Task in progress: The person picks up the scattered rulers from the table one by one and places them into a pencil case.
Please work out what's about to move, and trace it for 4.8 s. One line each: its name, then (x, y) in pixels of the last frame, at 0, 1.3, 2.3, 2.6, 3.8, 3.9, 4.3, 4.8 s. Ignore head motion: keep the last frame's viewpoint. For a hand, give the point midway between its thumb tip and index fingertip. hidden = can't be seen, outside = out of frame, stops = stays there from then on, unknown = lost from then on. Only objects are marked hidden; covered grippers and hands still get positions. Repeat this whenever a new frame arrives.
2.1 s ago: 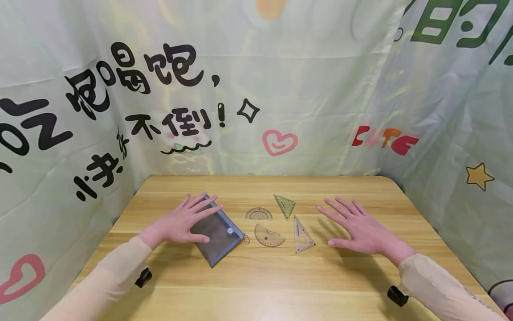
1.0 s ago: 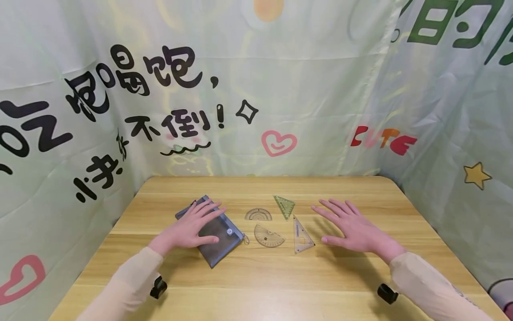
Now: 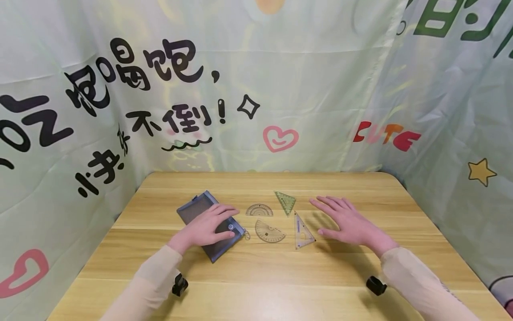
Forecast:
blue mesh pencil case: (211, 226) (206, 228) (196, 226) (193, 226) (188, 230) stops
left hand: (241, 224) (240, 239) (227, 240) (225, 241) (213, 244) (211, 242) (206, 238) (204, 241)
right hand: (320, 217) (311, 218) (299, 209) (296, 206) (289, 203) (289, 203) (287, 202) (284, 198)

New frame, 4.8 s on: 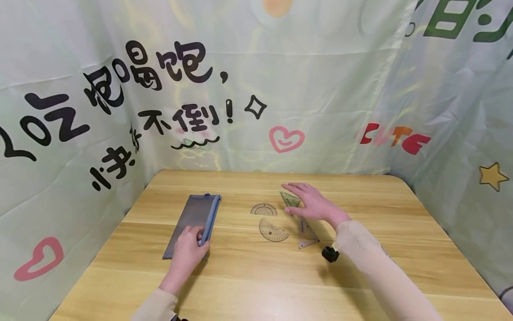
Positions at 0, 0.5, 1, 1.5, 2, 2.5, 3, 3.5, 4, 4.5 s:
blue mesh pencil case: (193, 225) (194, 225) (196, 224) (197, 224) (199, 224) (201, 224) (202, 225) stops

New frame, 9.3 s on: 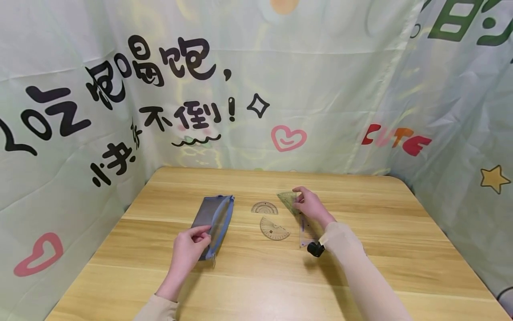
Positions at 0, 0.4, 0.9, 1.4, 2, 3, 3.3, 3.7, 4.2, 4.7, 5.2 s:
green triangle ruler: (289, 201) (288, 200) (287, 200) (284, 198) (280, 198) (271, 199) (267, 200) (263, 199) (259, 200) (254, 203) (249, 205)
right hand: (297, 197) (296, 198) (295, 197) (293, 197) (289, 196) (281, 198) (277, 198) (273, 198) (268, 199) (264, 201) (259, 203)

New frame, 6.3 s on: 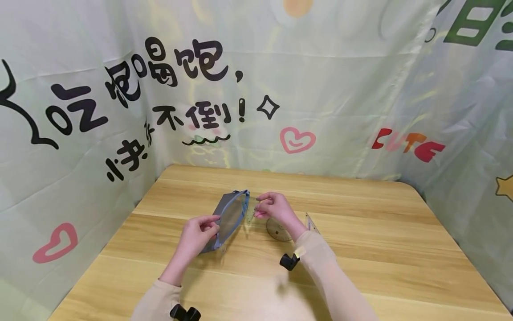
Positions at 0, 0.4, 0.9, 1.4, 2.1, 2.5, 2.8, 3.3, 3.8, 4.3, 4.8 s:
green triangle ruler: (249, 206) (246, 207) (243, 209) (238, 211) (235, 213) (236, 213) hidden hidden hidden hidden hidden
right hand: (260, 204) (258, 203) (255, 205) (251, 207) (248, 209) (248, 209) (248, 209) (250, 209) (253, 209) (257, 210) (261, 210)

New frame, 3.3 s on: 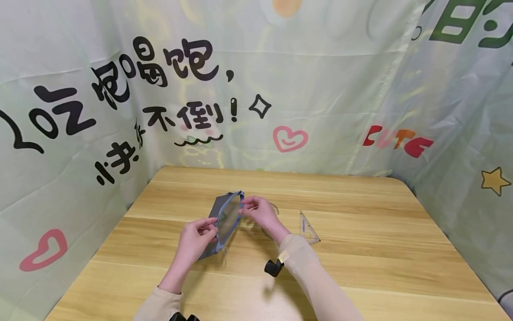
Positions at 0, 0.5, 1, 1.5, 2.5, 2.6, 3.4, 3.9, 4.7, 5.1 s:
right hand: (244, 208) (247, 208) (251, 209) (255, 209) (261, 209) (262, 210) (270, 211) (272, 212) (278, 216) (284, 217)

